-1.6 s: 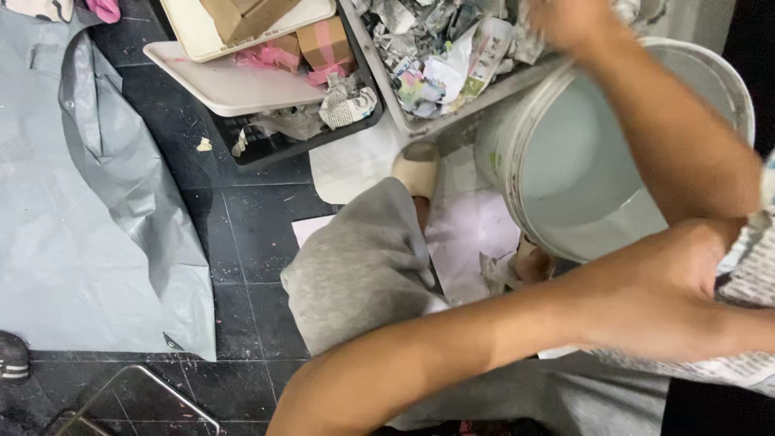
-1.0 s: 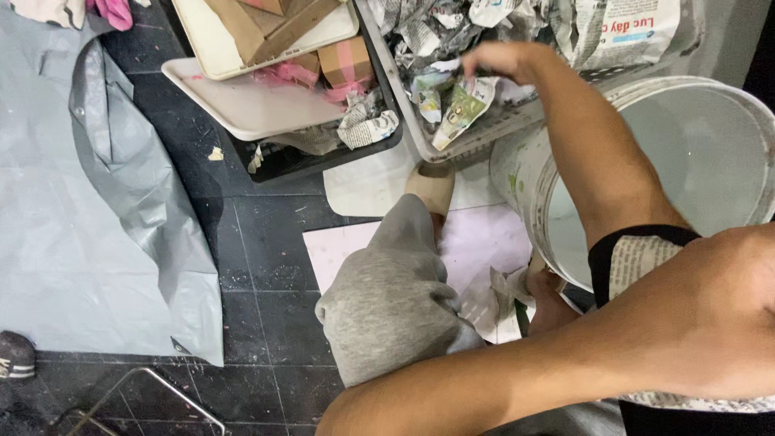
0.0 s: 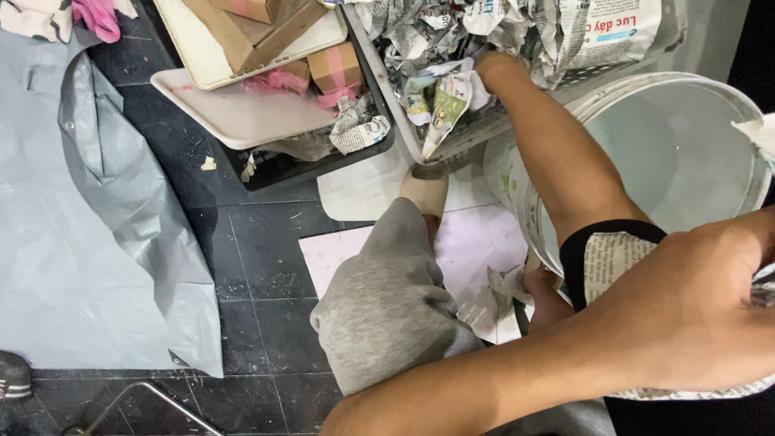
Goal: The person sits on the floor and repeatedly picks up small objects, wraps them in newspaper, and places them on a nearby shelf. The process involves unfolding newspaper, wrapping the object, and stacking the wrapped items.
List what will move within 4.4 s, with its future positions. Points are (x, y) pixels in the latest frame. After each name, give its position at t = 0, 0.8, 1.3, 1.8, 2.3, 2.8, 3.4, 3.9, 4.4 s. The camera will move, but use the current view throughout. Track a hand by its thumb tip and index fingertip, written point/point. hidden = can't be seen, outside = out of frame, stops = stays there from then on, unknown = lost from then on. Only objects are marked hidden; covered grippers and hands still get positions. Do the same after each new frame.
large newspaper sheet with blue headline: (642, 279) (633, 275) (633, 274) (630, 267) (634, 75) (292, 149) outside outside outside
left hand: outside outside outside outside/(767, 310) (609, 141)/(605, 86) (427, 81)/(401, 67) outside outside outside
right hand: (479, 82)/(483, 75) (485, 96)/(492, 89) (517, 93)/(493, 61) (494, 80)/(492, 37) (510, 52)/(509, 38) (541, 141)/(545, 130) outside outside outside

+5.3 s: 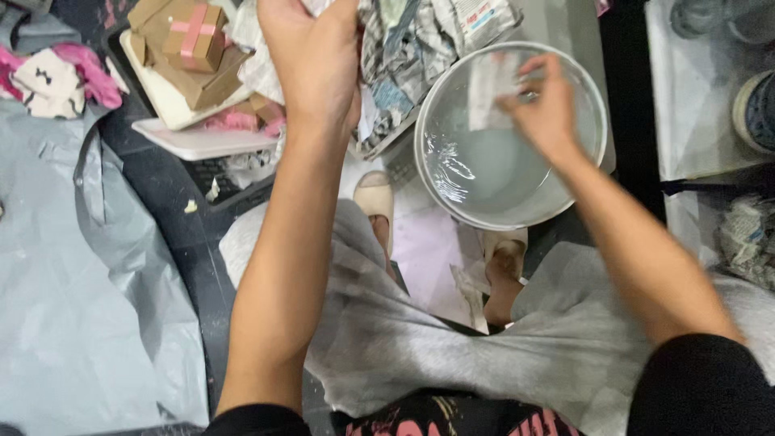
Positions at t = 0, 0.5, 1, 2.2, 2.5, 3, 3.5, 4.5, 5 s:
large newspaper sheet with blue headline: (327, 15) (342, 49) outside (734, 278) (623, 405) (640, 371) (675, 368) (693, 418) (644, 374)
small white rectangular packet: (490, 91) (490, 114) (208, 102) (273, 144) stops
left hand: outside (331, 9)/outside outside (675, 325)/(678, 289) (621, 376)/(605, 313) (611, 365)/(607, 316) (587, 376)/(585, 331) outside (625, 344)/(618, 320)
right hand: (499, 106)/(522, 76) (504, 119)/(505, 109) (270, 134)/(262, 75) (663, 419)/(757, 399) outside (730, 435)/(757, 433) (771, 405)/outside outside (773, 397)/outside

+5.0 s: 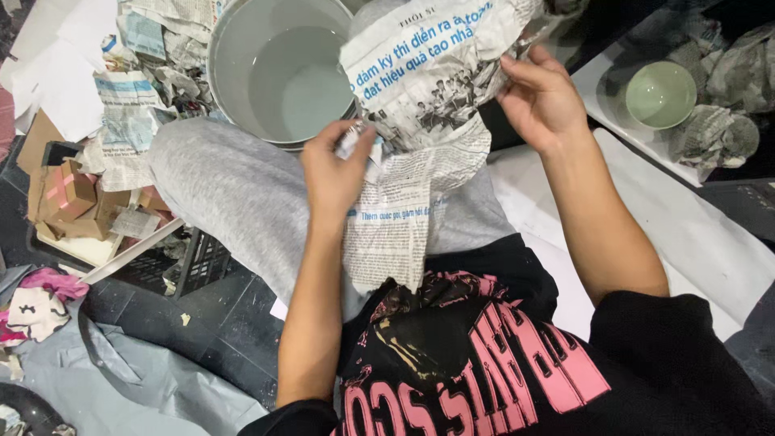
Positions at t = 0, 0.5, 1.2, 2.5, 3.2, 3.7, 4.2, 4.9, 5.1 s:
large newspaper sheet with blue headline: (424, 139) (405, 144) (400, 135) (396, 127) (404, 136) (403, 139) (406, 142) (403, 121) (396, 121)
left hand: (371, 132)/(360, 124) (352, 93)/(355, 87) (344, 76)/(339, 99) (365, 122)/(351, 96) (385, 162)/(358, 115) (389, 165)/(361, 107) (393, 176)/(357, 118) (369, 225)/(319, 167) (363, 226)/(327, 188)
right hand: (507, 63)/(503, 26) (507, 52)/(506, 42) (458, 126)/(465, 81) (392, 203)/(382, 136) (637, 126)/(675, 99) unknown

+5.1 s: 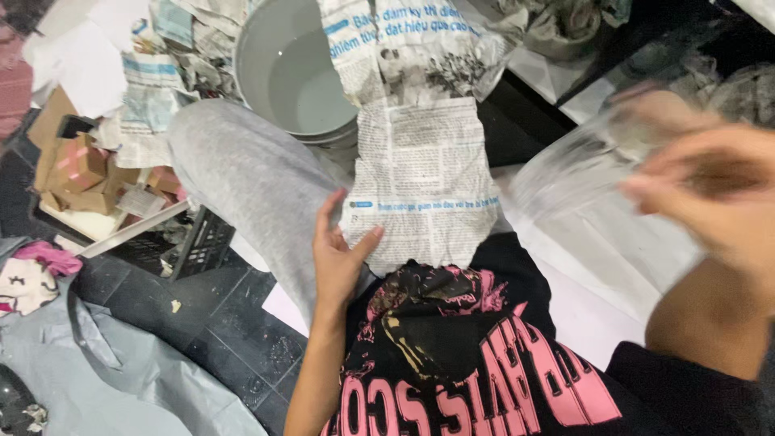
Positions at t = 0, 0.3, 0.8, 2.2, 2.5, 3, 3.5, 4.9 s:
large newspaper sheet with blue headline: (418, 133) (419, 134) (419, 131) (429, 143) (432, 151) (430, 158) (421, 170) (476, 184)
clear drinking glass: (587, 163) (429, 215) (413, 217) (448, 219) hidden hidden hidden hidden
left hand: (378, 233)/(345, 194) (375, 245)/(372, 207) (412, 242)/(407, 221) (429, 203)/(401, 196) (426, 220)/(394, 172) (393, 215)/(409, 181) (445, 260)/(433, 212) (425, 209)/(435, 201)
right hand: (628, 207)/(634, 188) (452, 223)/(450, 208) (410, 235)/(388, 202) (456, 219)/(464, 197) (480, 205)/(479, 197) (484, 193)/(479, 191) (477, 204)/(474, 204) (479, 213)/(481, 194)

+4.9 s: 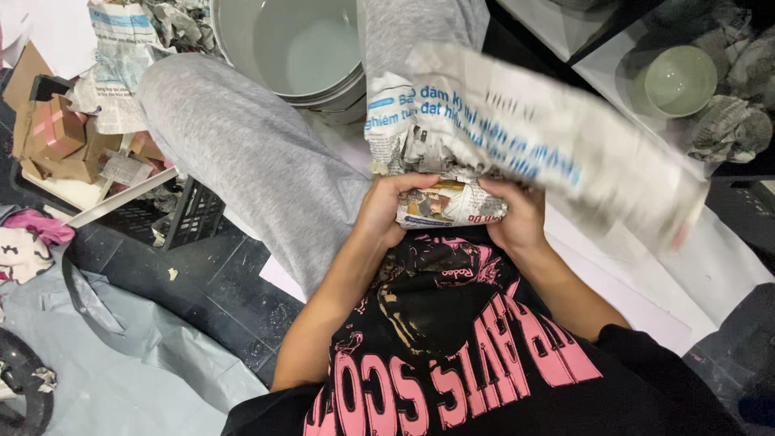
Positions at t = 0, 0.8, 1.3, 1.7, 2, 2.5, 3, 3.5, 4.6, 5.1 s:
large newspaper sheet with blue headline: (484, 151) (514, 155) (498, 163) (490, 184) (483, 185) (492, 175) (497, 177) (487, 174) (442, 190) (446, 199)
left hand: (431, 177)/(441, 169) (408, 170)/(450, 158) (417, 222)/(437, 105) (428, 214)/(455, 179) (448, 214)/(456, 177) (455, 193)/(452, 168) (428, 206)/(449, 166) (425, 173)/(412, 165) (420, 212)/(429, 185) (419, 189)/(431, 164)
right hand: (487, 182)/(489, 162) (517, 183)/(501, 144) (498, 179)/(487, 144) (510, 197)/(482, 153) (502, 185)/(489, 138) (498, 186)/(508, 128) (517, 186)/(514, 127) (497, 181)/(490, 127) (492, 193)/(457, 142) (487, 227)/(480, 172)

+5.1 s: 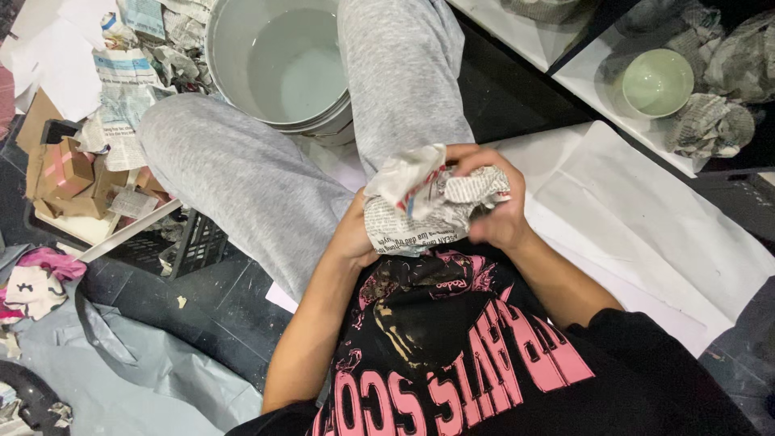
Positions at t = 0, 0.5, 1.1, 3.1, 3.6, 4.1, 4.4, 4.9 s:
large newspaper sheet with blue headline: (430, 206) (432, 224) (429, 209) hidden hidden hidden hidden hidden
left hand: (405, 198)/(415, 173) (412, 213)/(428, 191) (414, 183)/(438, 171) unknown
right hand: (468, 229)/(459, 177) (505, 261)/(445, 205) (471, 239)/(464, 217) unknown

